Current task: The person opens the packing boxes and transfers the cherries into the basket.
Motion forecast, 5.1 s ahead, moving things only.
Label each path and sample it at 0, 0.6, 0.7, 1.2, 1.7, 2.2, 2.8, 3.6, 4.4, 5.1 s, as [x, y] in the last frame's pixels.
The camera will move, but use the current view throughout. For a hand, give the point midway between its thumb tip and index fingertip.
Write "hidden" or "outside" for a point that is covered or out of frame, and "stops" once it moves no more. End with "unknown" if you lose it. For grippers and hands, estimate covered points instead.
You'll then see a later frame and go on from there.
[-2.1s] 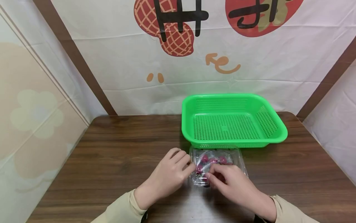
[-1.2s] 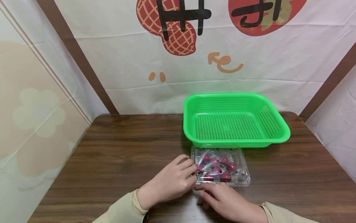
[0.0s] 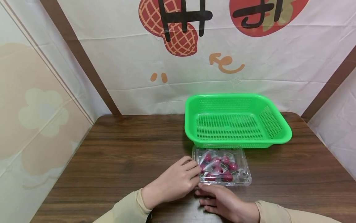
left hand: [189, 179] [192, 178] [192, 177] [194, 178] [193, 179] [194, 178] [195, 182] [219, 185] [241, 186] [246, 181]
right hand: [190, 185] [193, 185] [193, 185] [193, 185] [194, 186] [194, 186] [195, 186] [214, 190] [236, 190] [244, 179]

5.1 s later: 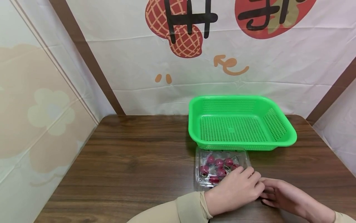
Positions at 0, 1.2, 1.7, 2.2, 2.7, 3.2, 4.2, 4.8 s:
clear plastic clamshell box: [223, 168] [223, 169] [223, 168] [223, 168] [223, 168] [224, 168] [228, 174] [230, 182]
left hand: [250, 183] [248, 184] [248, 184] [248, 183] [249, 184] [238, 180] [236, 167] [231, 160]

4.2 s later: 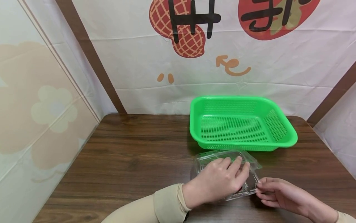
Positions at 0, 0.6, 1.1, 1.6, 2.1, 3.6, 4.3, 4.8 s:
clear plastic clamshell box: [229, 173] [231, 181] [231, 184] [230, 184] [228, 183] [217, 182] [211, 183] [210, 180]
left hand: [237, 167] [232, 159] [224, 153] [216, 152] [208, 150] [182, 149] [170, 153] [165, 157]
right hand: [252, 185] [255, 184] [256, 181] [252, 177] [250, 172] [242, 165] [241, 163] [239, 161]

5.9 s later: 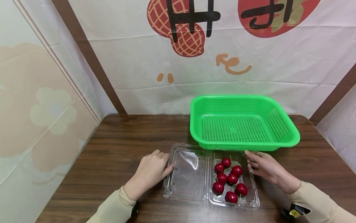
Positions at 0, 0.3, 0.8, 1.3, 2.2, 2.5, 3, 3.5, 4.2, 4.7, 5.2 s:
left hand: [162, 162] [163, 163] [165, 165] [166, 167] [170, 162] [182, 161] [198, 167] stops
right hand: [238, 152] [239, 153] [241, 153] [241, 153] [244, 150] [245, 150] [246, 151] [245, 151] [234, 158] [229, 166] [229, 167]

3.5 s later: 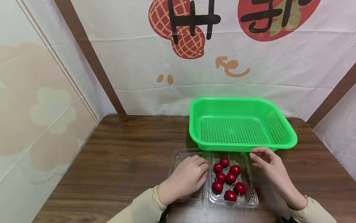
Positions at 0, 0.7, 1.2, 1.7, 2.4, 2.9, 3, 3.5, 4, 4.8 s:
right hand: [243, 152] [233, 159] [227, 167] [228, 168] [227, 169] [225, 169] [225, 169] [221, 169] [219, 166] [219, 164]

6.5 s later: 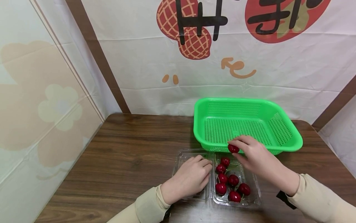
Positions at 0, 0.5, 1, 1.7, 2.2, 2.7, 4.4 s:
dark red cherry: [234, 148] [231, 139] [228, 132] [224, 125] [219, 122] [215, 117] [210, 115]
right hand: [224, 148] [221, 140] [218, 133] [214, 127] [209, 125] [204, 121] [200, 116]

